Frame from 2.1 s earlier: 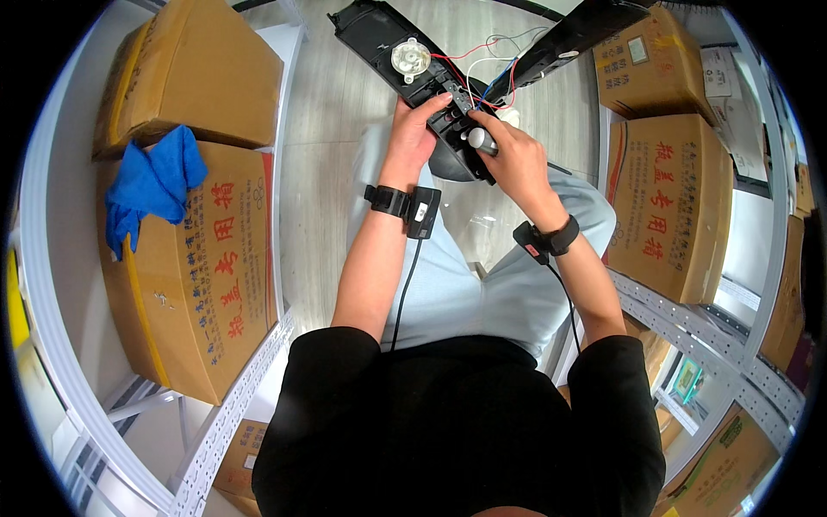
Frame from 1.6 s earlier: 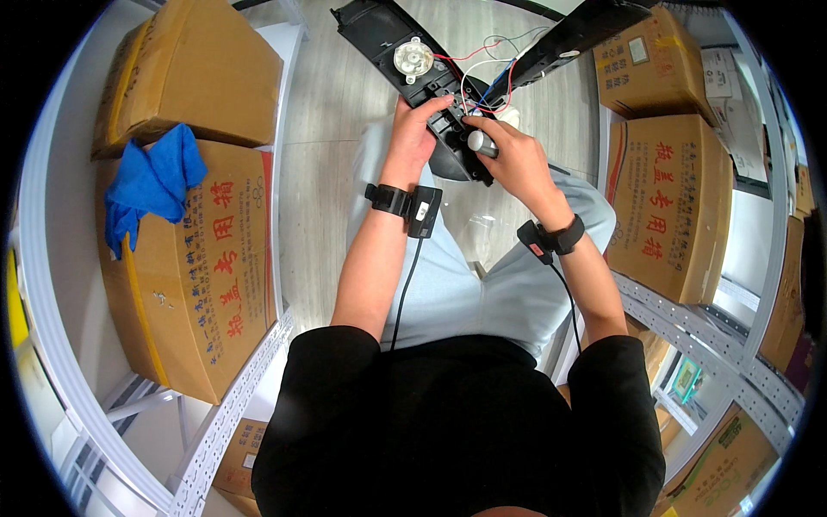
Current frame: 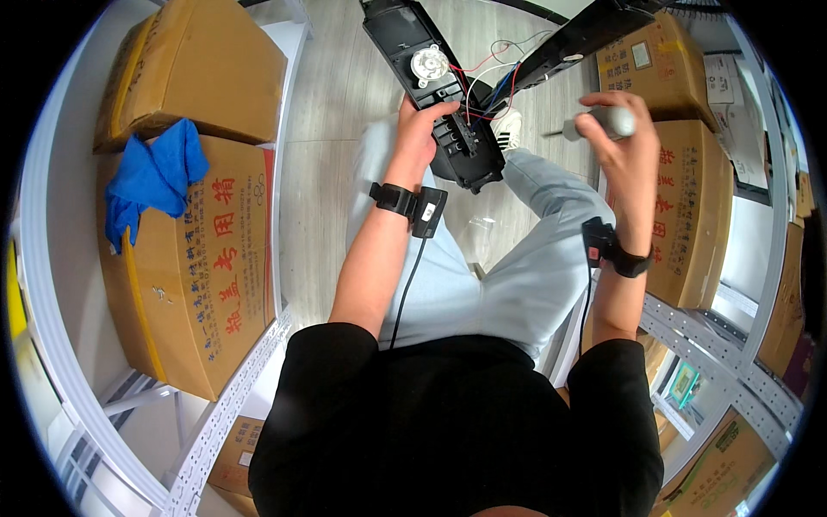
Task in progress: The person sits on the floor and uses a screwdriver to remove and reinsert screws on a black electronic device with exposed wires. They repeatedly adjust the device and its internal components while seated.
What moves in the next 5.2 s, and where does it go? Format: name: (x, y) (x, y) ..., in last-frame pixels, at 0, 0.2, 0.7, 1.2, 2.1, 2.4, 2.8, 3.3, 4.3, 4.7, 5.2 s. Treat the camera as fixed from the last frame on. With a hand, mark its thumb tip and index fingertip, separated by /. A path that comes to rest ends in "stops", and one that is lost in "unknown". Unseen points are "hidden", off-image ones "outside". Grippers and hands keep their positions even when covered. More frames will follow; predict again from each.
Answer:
black plastic fan control panel with wires: (441, 88) (465, 109) (466, 115) (469, 120) (466, 113) (466, 113) (469, 117) (465, 104) stops
gray-handled screwdriver: (597, 124) (627, 127) (582, 114) (541, 104) (539, 100) (530, 97) (514, 86) (572, 114) (574, 126) (574, 126) (567, 129)
left hand: (456, 104)/(442, 82) (473, 116)/(469, 95) (477, 123)/(471, 100) (481, 126)/(473, 102) (476, 122)/(469, 95) (477, 122)/(469, 95) (480, 126)/(469, 96) (474, 118)/(406, 73) (456, 94)/(467, 88) (458, 94)/(464, 96) (457, 93)/(464, 95)
right hand: (575, 113)/(592, 100) (630, 124)/(636, 111) (571, 112)/(581, 98) (527, 106)/(540, 90) (523, 103)/(538, 87) (515, 101)/(529, 84) (499, 88)/(512, 71) (580, 109)/(574, 98) (594, 118)/(582, 109) (592, 118)/(582, 110) (580, 123)/(574, 112)

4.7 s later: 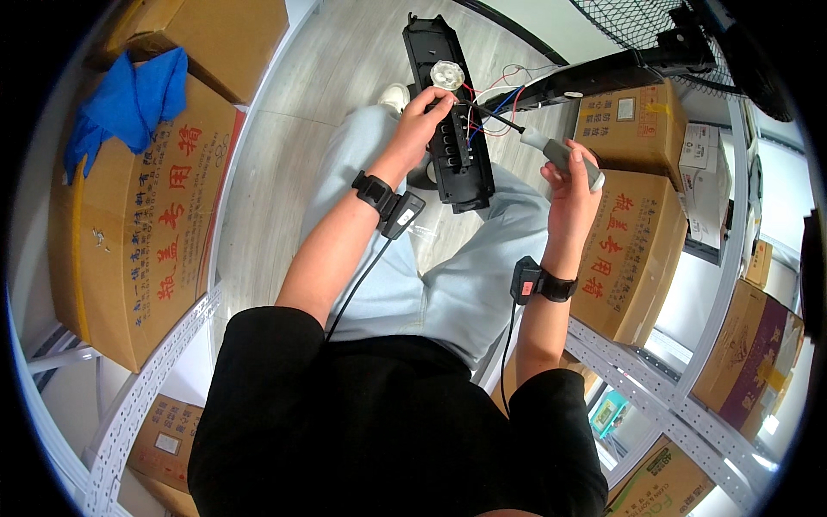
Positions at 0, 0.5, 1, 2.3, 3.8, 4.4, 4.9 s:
gray-handled screwdriver: (557, 154) (550, 154) (542, 157) (544, 139) (524, 107) stops
left hand: (451, 99)/(455, 101) (451, 97)/(455, 101) (448, 97)/(452, 99) (455, 114)/(457, 85) (457, 113)/(452, 101) stops
right hand: (577, 150)/(567, 141) (565, 151)/(559, 141) (546, 156)/(547, 144) (537, 138)/(550, 130) (536, 110)/(547, 89) (526, 119)/(548, 102) (530, 112)/(551, 99)

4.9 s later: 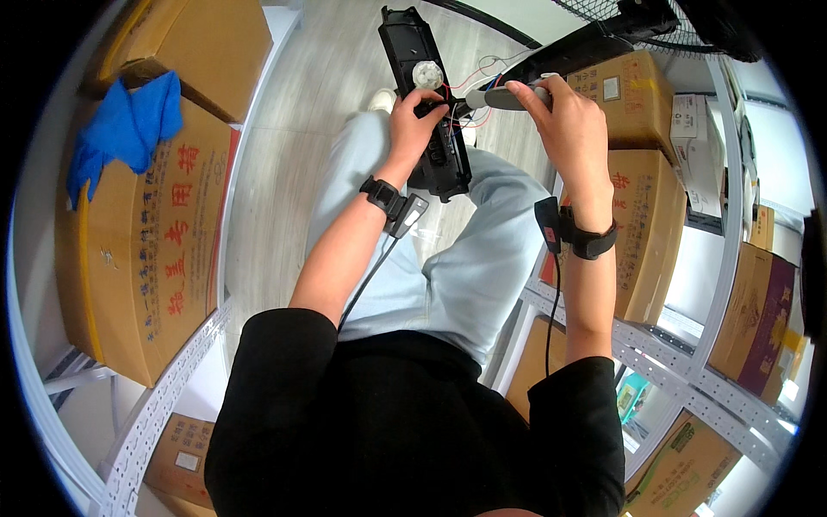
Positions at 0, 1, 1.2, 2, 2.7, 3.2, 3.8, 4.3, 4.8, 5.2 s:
gray-handled screwdriver: (504, 98) (516, 105) (509, 103) (517, 97) (511, 100) (511, 99) (510, 101) (543, 82) (509, 73) (531, 84)
right hand: (515, 99)/(534, 85) (520, 102)/(534, 82) (523, 108)/(533, 90) (527, 100)/(539, 88) (526, 104)/(542, 90) (526, 107)/(539, 90) (519, 102)/(529, 84) (544, 88)/(561, 72) (510, 79)/(528, 65) (537, 92)/(554, 77)

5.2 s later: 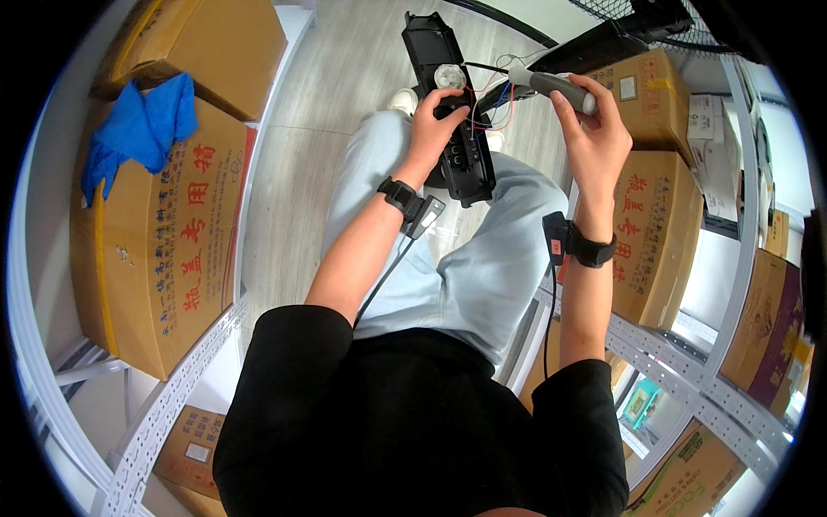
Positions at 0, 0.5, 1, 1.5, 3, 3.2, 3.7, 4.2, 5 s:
gray-handled screwdriver: (549, 87) (547, 114) (544, 115) (530, 121) (542, 170) stops
right hand: (555, 95)/(571, 80) (555, 121)/(570, 103) (553, 124)/(564, 105) (544, 139)/(539, 117) (548, 172)/(565, 155) (538, 166)/(562, 144) (541, 169)/(561, 148) (549, 170)/(568, 152) (550, 172)/(567, 151)

